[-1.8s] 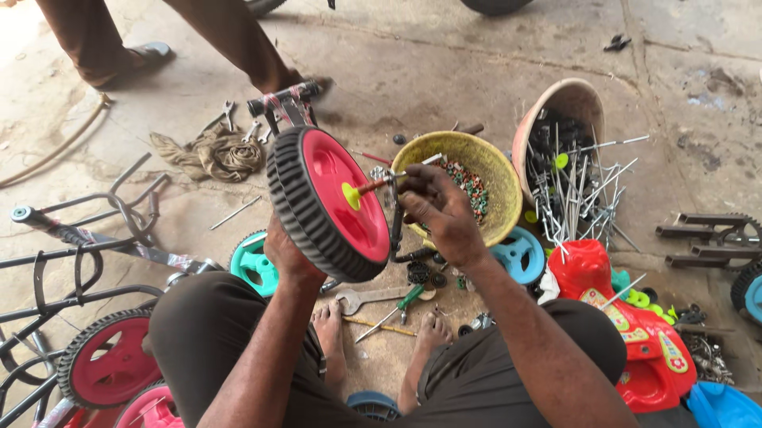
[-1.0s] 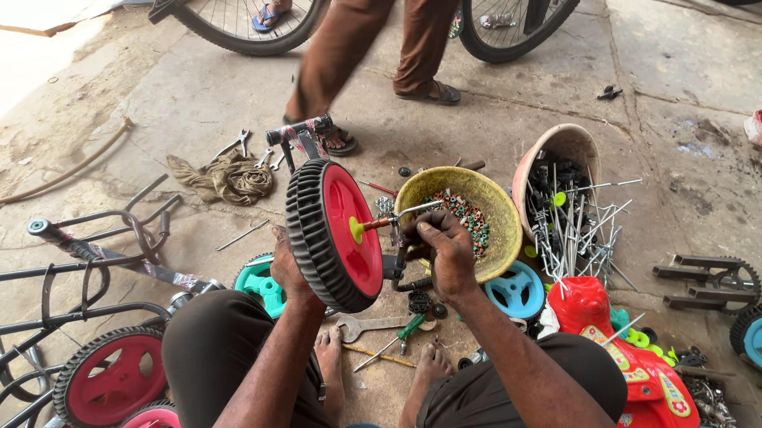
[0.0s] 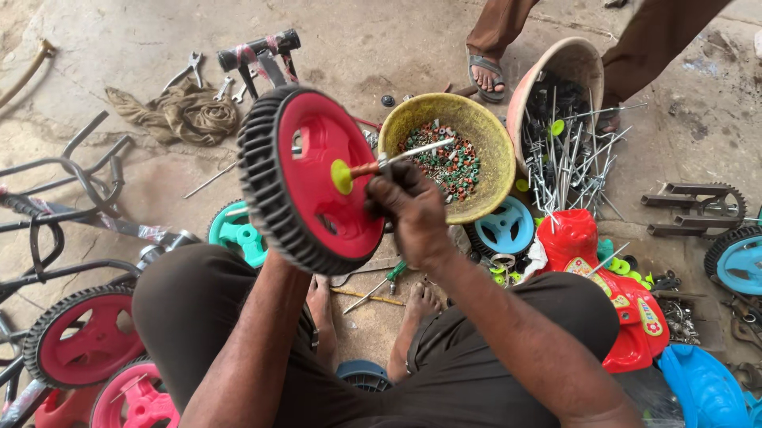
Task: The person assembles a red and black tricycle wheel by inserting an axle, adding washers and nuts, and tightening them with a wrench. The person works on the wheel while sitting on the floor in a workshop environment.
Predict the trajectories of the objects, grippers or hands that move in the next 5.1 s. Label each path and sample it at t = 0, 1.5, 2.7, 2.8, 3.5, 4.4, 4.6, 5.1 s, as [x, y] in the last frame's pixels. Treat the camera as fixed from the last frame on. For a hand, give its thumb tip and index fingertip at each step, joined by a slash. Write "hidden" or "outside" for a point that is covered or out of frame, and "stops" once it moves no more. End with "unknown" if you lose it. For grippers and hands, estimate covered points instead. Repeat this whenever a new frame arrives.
red and black wheel with crank axle: [314, 181] [284, 199] [286, 200] [287, 198] [278, 194] [273, 188] [308, 145] [324, 105]
small metal axle clamp: [382, 164] [354, 197] [406, 203] [407, 202] [425, 188] [429, 200] [460, 189] hidden
left hand: [270, 178]/[298, 178] [192, 165]/[242, 179] [235, 189]/[266, 200] [235, 191]/[266, 201] [240, 181]/[272, 190] [236, 151]/[275, 159] [263, 95]/[302, 106] [288, 81]/[327, 86]
right hand: [379, 183]/[377, 172] [345, 233]/[369, 204] [460, 178]/[388, 186] [453, 210]/[385, 181] [434, 201]/[413, 177] [396, 206]/[410, 171] [430, 200]/[430, 176] [486, 233]/[489, 218]

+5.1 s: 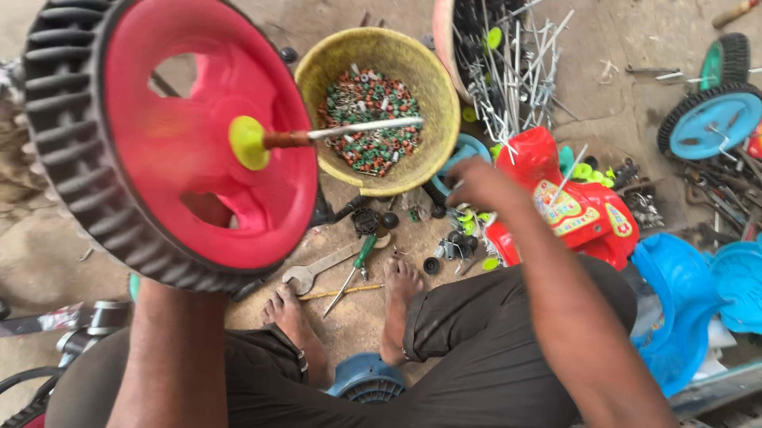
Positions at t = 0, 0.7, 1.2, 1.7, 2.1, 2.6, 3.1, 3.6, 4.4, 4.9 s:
red and black wheel with crank axle: [179, 140] [261, 172] [250, 178] [237, 156] [200, 167] [217, 174] [236, 189] [240, 183] [239, 192] [254, 199]
small metal axle clamp: hidden hidden [419, 238] [394, 208] [384, 204] [437, 179] [453, 171] [435, 191] [365, 207] [366, 203]
left hand: [99, 127]/[169, 111] [180, 145]/[240, 132] [183, 151]/[242, 135] [137, 132]/[199, 98] [58, 146]/[131, 109] [55, 122]/[152, 127] [83, 126]/[179, 139] [116, 120]/[180, 126] [155, 139]/[210, 164] [125, 151]/[197, 189]
right hand: [446, 203]/[445, 184] [420, 215]/[434, 206] [427, 243]/[425, 237] [392, 226]/[392, 191] [386, 217]/[376, 178] [456, 183]/[450, 161] [456, 183]/[455, 153] [458, 173]/[445, 182] [376, 239]/[363, 204] [365, 227]/[360, 200]

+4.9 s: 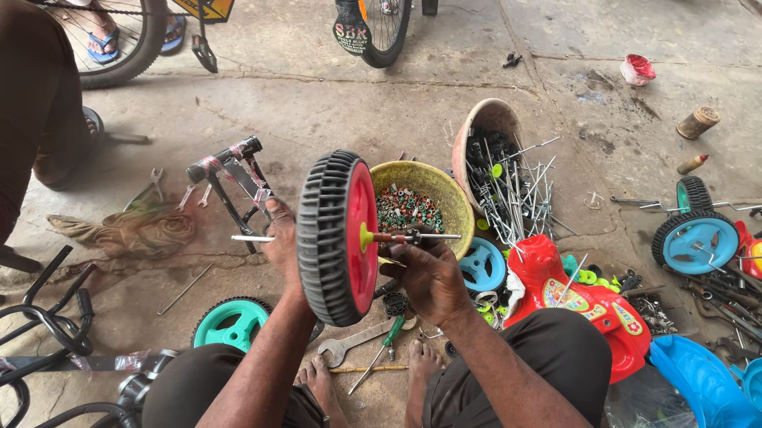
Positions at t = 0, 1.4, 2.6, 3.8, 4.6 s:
red and black wheel with crank axle: [339, 238] [400, 192] [389, 224] [345, 232] [344, 251]
small metal axle clamp: [412, 237] [479, 185] hidden [407, 230] [383, 228]
left hand: [280, 200]/[306, 229] [364, 177]/[386, 170] [340, 163]/[355, 201] [288, 193]/[316, 213] [320, 263]/[314, 265]
right hand: [410, 252]/[408, 235] [462, 200]/[462, 176] [450, 256]/[448, 240] [408, 242]/[403, 223] [384, 239]/[378, 225]

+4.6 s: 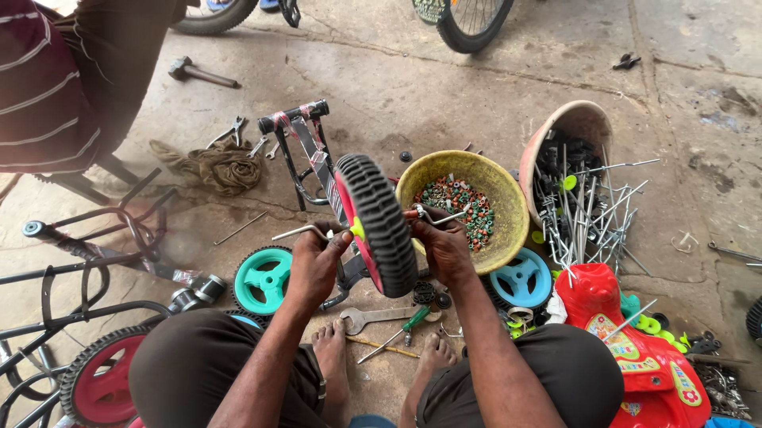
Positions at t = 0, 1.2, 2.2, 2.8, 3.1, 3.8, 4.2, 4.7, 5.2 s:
small metal axle clamp: [420, 213] [412, 216] [410, 216] [407, 222] stops
left hand: [349, 232]/[344, 233] [340, 239]/[338, 238] [335, 262]/[335, 249] [342, 263]/[339, 246] [339, 265]/[339, 247] [337, 260]/[335, 261] [332, 266]/[324, 247] [354, 257]/[343, 246] [333, 258]/[334, 247]
right hand: [418, 223]/[416, 209] [410, 226]/[405, 217] [408, 225]/[403, 218] [396, 243]/[395, 230] [404, 239]/[403, 225] [401, 239]/[399, 225] stops

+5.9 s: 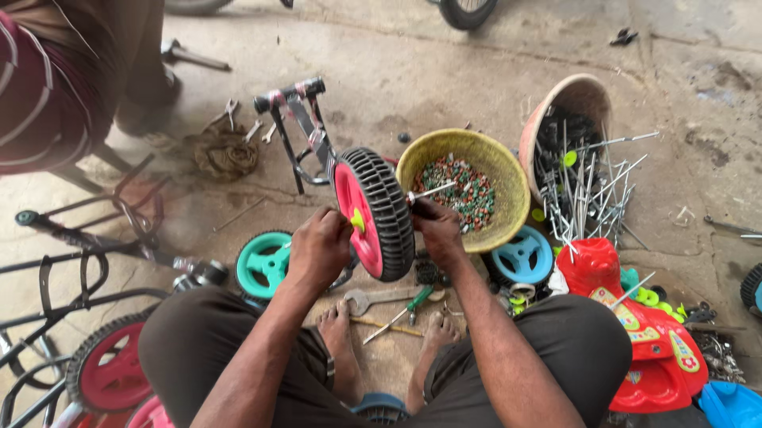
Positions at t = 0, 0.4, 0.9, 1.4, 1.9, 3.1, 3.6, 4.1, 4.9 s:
red and black wheel with crank axle: [373, 214] [370, 213] [369, 215] [369, 215] [372, 213] [359, 197] stops
small metal axle clamp: [412, 199] [409, 197] [410, 199] [410, 199] [411, 197] [401, 182] stops
left hand: [350, 226]/[344, 222] [357, 236]/[347, 217] [342, 259]/[325, 253] [346, 245]/[338, 234] [341, 243]/[339, 226] [353, 270]/[340, 268] [460, 258]/[468, 246] [454, 282]/[454, 264] [431, 309]/[429, 290]
right hand: [407, 213]/[402, 200] [404, 214]/[400, 201] [405, 216]/[399, 203] [404, 215]/[395, 207] [402, 210]/[394, 206] [440, 192]/[440, 177] [522, 210]/[524, 198] [512, 217]/[504, 209] [489, 226]/[486, 226]

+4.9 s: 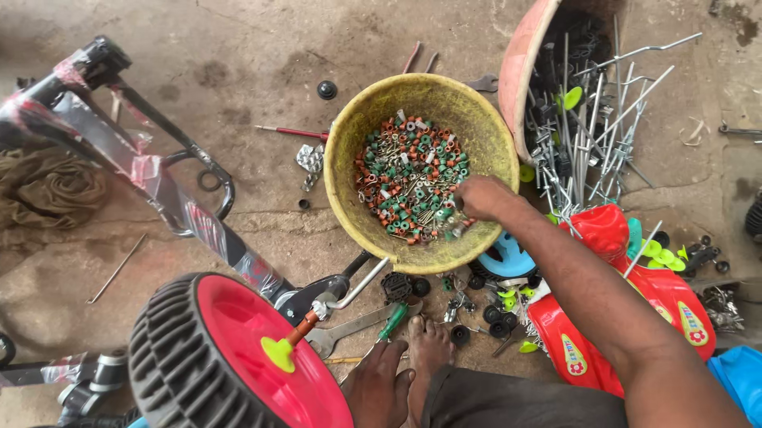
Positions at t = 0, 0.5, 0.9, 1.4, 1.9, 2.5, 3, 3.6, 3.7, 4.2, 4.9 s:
left hand: [409, 376]/[402, 346] [403, 377]/[394, 344] [400, 379]/[391, 347] [399, 381]/[390, 348] [397, 374]/[388, 345] [394, 374]/[383, 351] [402, 369]/[392, 346] [381, 417]/[368, 401] outside/[344, 421] [235, 402]/[233, 367] [230, 397]/[238, 359]
right hand: [466, 213]/[461, 211] [451, 224]/[452, 215] [459, 210]/[445, 205] [474, 203]/[483, 205] [453, 212]/[445, 210] [456, 210]/[453, 218] [460, 218]/[443, 208] outside outside outside outside

